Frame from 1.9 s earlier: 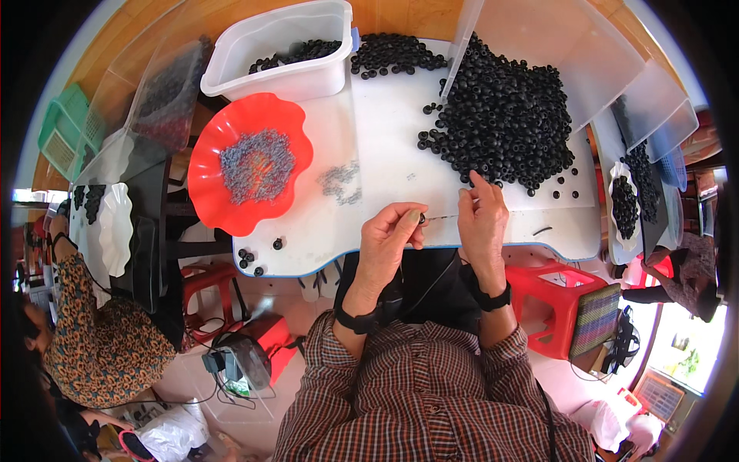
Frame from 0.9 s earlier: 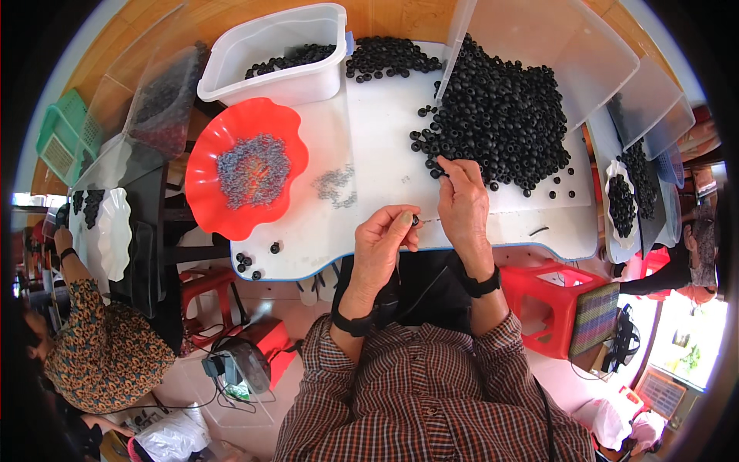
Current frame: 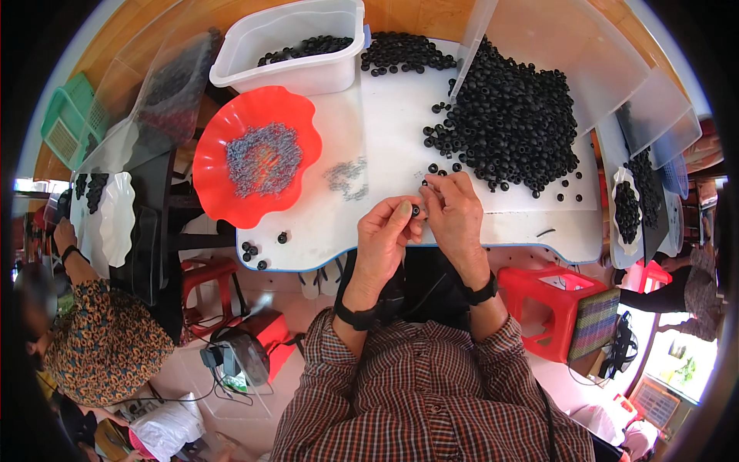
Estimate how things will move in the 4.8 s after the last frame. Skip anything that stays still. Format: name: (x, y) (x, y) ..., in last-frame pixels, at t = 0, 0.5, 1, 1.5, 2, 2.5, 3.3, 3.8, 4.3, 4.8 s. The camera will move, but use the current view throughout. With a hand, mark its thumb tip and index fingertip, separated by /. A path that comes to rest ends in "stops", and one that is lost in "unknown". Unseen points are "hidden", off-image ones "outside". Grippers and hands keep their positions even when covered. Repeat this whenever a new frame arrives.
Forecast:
small black plastic wheel: (424, 184) (426, 196) (429, 199) (432, 193) (436, 186) stops
right hand: (429, 189)/(430, 183) (437, 199)/(431, 192) (434, 206)/(433, 194) (442, 196)/(439, 190) (443, 188)/(442, 181) (446, 182)/(443, 175) (475, 186)/(474, 179) (442, 188)/(444, 184) stops

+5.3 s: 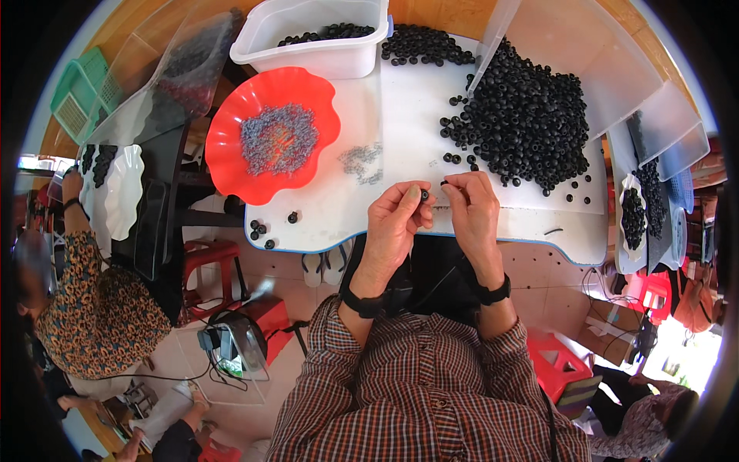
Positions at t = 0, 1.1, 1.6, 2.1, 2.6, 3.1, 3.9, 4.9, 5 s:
small black plastic wheel: (443, 184) (434, 194) (436, 196) (437, 198) (440, 200) (439, 199) hidden hidden hidden
left hand: (413, 189)/(427, 185) (416, 189)/(430, 186) (421, 193)/(431, 187) (423, 194)/(431, 189) (425, 196)/(434, 191) (425, 196)/(434, 191) (430, 201)/(434, 193) (379, 99)/(394, 100) (369, 81)/(384, 81)
right hand: (453, 186)/(454, 183) (439, 199)/(440, 192) (442, 200)/(444, 195) (442, 205)/(442, 196) (443, 206)/(445, 200) (443, 206)/(445, 200) (441, 212)/(441, 203) (446, 206)/(444, 200) (445, 207)/(443, 200)

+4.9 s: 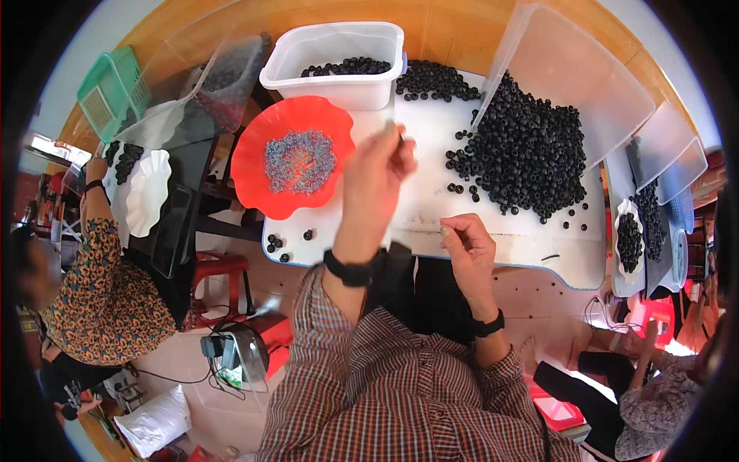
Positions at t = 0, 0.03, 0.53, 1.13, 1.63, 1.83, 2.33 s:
small black plastic wheel: hidden hidden hidden hidden (442, 170) (439, 174) (445, 186)
left hand: (388, 132)/(401, 133) (379, 114)/(392, 115) (348, 56)/(357, 60) (433, 174)/(434, 168) (441, 173)/(442, 162) (440, 180)/(438, 169) (440, 188)/(446, 178)
right hand: (446, 231)/(444, 225) (445, 231)/(443, 225) (445, 219)/(444, 214) (441, 205)/(442, 194) (451, 205)/(456, 202) (462, 212)/(468, 208) (466, 214)/(467, 205)

